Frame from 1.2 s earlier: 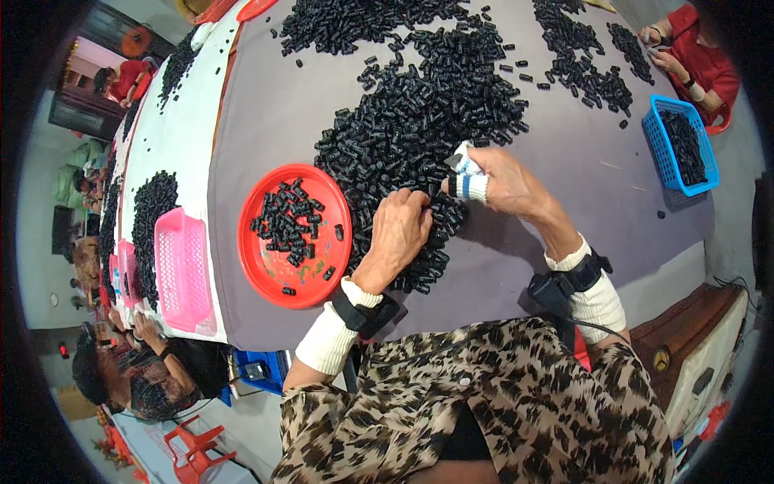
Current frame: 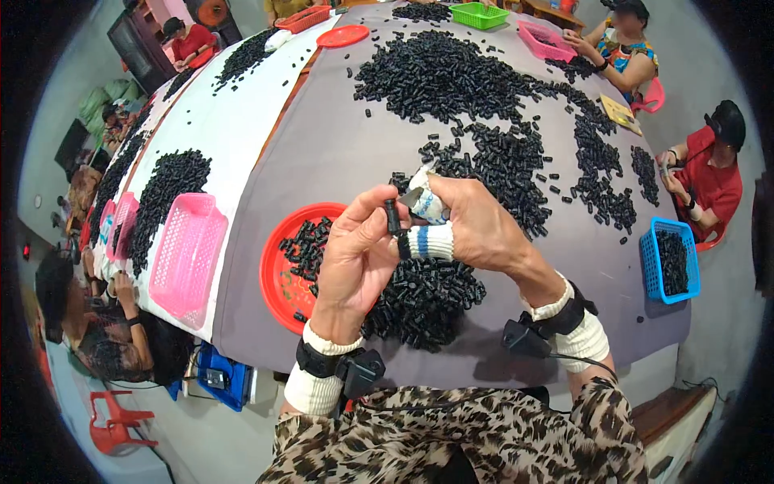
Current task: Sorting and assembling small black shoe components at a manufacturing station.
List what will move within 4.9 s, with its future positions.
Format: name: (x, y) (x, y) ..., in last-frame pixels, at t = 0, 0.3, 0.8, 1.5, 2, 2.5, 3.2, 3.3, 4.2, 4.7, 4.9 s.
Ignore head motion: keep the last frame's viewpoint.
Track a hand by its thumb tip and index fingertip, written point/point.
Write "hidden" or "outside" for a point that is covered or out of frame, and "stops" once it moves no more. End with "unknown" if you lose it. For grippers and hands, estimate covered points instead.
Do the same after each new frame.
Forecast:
small black plastic shoe component: (393, 217) (404, 224) (411, 230) (416, 235) (420, 237) (423, 239) (424, 240) (425, 240) (427, 244) (422, 236) (422, 235)
small trimming knife with wrapped handle: (416, 197) (417, 206) (420, 217) (423, 226) (427, 224) (432, 230) (434, 228) (434, 228) (434, 232) (441, 219) (445, 216)
left hand: (372, 214)/(387, 188) (384, 217)/(398, 193) (394, 222)/(407, 200) (399, 228)/(409, 203) (400, 228)/(412, 206) (405, 230)/(417, 207) (408, 229)/(418, 212) (408, 230)/(418, 213) (412, 228)/(420, 215) (418, 232)/(419, 213) (409, 223)/(416, 206)
right hand: (403, 235)/(415, 215) (405, 252)/(424, 224) (410, 259)/(430, 231) (417, 255)/(432, 231) (416, 263)/(432, 233) (420, 265)/(438, 240) (424, 263)/(441, 244) (424, 264)/(442, 245) (426, 263)/(441, 245) (423, 258)/(442, 236) (429, 253)/(442, 233)

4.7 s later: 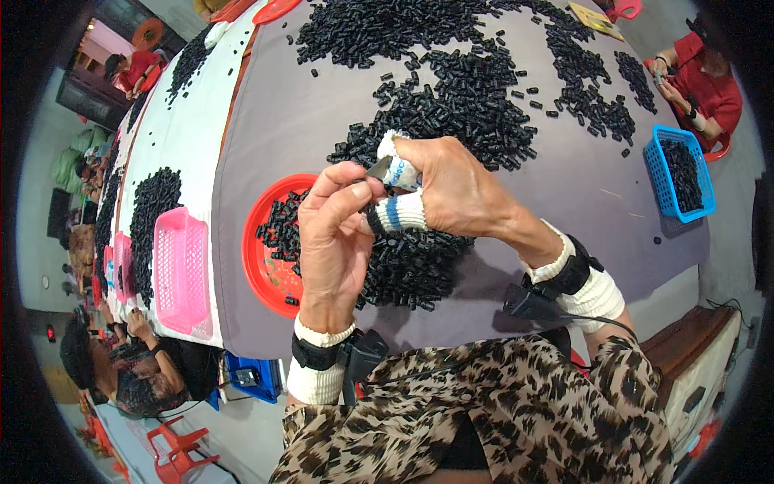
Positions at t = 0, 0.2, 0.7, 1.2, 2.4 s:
small trimming knife with wrapped handle: (383, 168) (389, 163) (394, 159) (384, 171) (383, 187)
left hand: (358, 191)/(356, 168) (347, 183)/(352, 160) (345, 187)/(356, 161) (340, 183)/(355, 163) (349, 195)/(362, 169)
right hand: (371, 220)/(392, 188) (376, 213)/(393, 183) (377, 204)/(400, 178) (375, 217)/(393, 190) (380, 227)/(402, 199)

